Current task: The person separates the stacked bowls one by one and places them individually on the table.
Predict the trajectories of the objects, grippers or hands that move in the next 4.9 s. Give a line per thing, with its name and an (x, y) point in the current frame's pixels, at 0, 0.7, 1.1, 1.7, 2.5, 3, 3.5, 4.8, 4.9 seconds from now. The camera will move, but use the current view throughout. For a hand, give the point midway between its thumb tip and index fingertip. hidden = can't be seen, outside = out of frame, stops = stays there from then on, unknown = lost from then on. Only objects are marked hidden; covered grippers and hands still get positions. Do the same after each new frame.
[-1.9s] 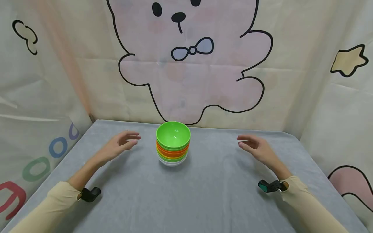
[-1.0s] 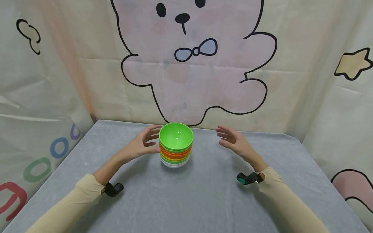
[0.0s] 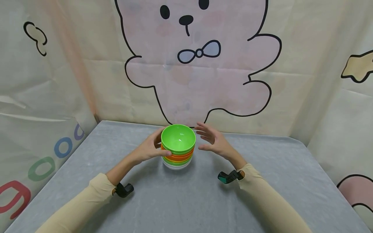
green plastic bowl: (178, 138) (178, 138) (178, 138) (179, 138) (204, 122) (215, 126) (219, 133) stops
right hand: (199, 135) (187, 136) (185, 137) (185, 136) (211, 122) (221, 126) (225, 132) (223, 134) (223, 134)

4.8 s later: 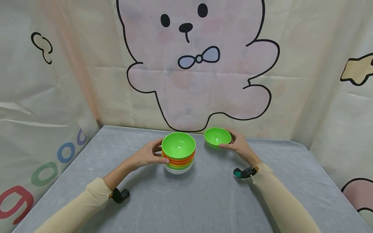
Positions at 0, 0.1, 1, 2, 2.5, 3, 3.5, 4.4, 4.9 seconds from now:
right hand: (224, 138) (223, 138) (220, 140) (236, 136) (233, 137) (225, 137) (213, 137) (194, 140) (185, 143)

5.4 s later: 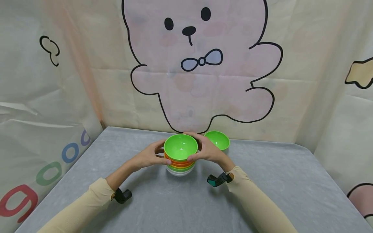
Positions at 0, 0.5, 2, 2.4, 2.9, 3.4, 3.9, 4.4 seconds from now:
green plastic bowl: (181, 148) (182, 146) (212, 132) (220, 135) (229, 139) (241, 141) (247, 141) (247, 142)
right hand: (186, 146) (187, 145) (217, 131) (226, 135) (235, 138) (248, 141) (253, 141) (252, 141)

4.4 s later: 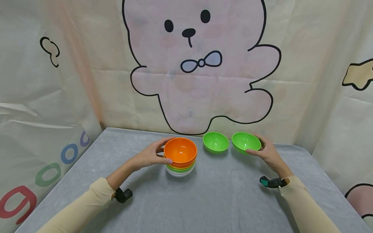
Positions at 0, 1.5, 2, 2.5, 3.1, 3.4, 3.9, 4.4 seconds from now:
right hand: (251, 142) (250, 147) (258, 144) (260, 143) (251, 143) (244, 144) (231, 143) (219, 143)

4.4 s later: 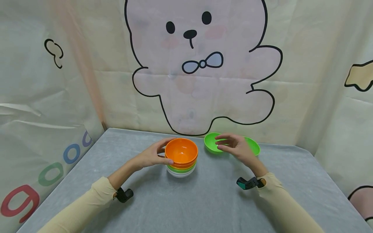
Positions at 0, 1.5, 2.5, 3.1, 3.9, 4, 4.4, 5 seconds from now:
orange plastic bowl: (182, 151) (182, 151) (181, 151) (185, 143) (209, 139) (212, 140) (219, 143) (231, 148)
right hand: (220, 144) (191, 148) (187, 149) (191, 142) (214, 138) (216, 138) (225, 142) (237, 147)

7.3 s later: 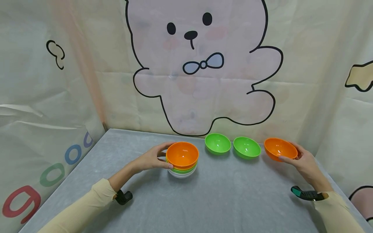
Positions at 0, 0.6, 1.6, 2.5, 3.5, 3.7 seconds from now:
right hand: (288, 150) (284, 153) (291, 149) (270, 139) (227, 143) (218, 144)

